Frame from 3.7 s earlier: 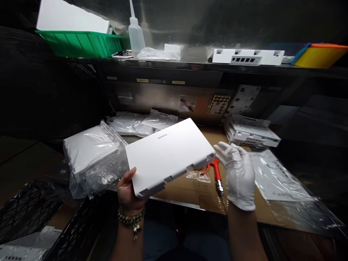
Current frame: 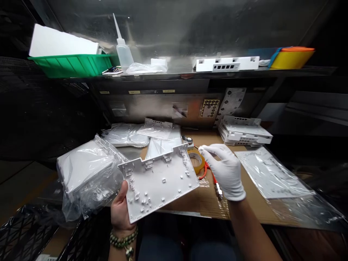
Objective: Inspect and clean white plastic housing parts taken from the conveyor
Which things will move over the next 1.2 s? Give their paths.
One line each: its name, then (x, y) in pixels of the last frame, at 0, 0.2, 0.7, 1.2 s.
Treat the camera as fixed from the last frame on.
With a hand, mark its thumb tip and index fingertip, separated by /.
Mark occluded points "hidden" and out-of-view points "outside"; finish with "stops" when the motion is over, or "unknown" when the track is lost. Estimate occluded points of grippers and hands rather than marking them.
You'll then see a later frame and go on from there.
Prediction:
white plastic housing: (160, 183) (162, 186) (152, 187) (147, 184)
left hand: (129, 181)/(141, 174) (132, 185)/(142, 179) (136, 186)/(131, 168) (129, 187)/(120, 169)
right hand: (204, 152)/(201, 149) (196, 150)/(193, 148) (174, 160)/(171, 154) (167, 156)/(167, 151)

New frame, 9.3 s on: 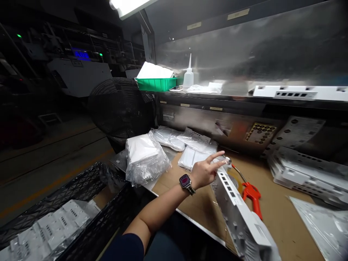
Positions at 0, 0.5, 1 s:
white plastic housing: (239, 214) (263, 222) (262, 228)
clear plastic bag: (219, 168) (223, 174) (250, 181)
left hand: (214, 170)/(229, 162) (216, 197)/(236, 181) (217, 185)/(227, 175)

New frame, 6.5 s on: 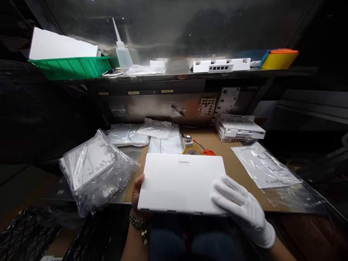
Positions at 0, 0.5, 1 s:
white plastic housing: (184, 183) (192, 187) (190, 188)
left hand: (145, 174)/(158, 169) (148, 178)/(166, 167) (147, 181)/(164, 168)
right hand: (230, 202)/(213, 199) (242, 208)/(224, 201) (236, 206)/(220, 199)

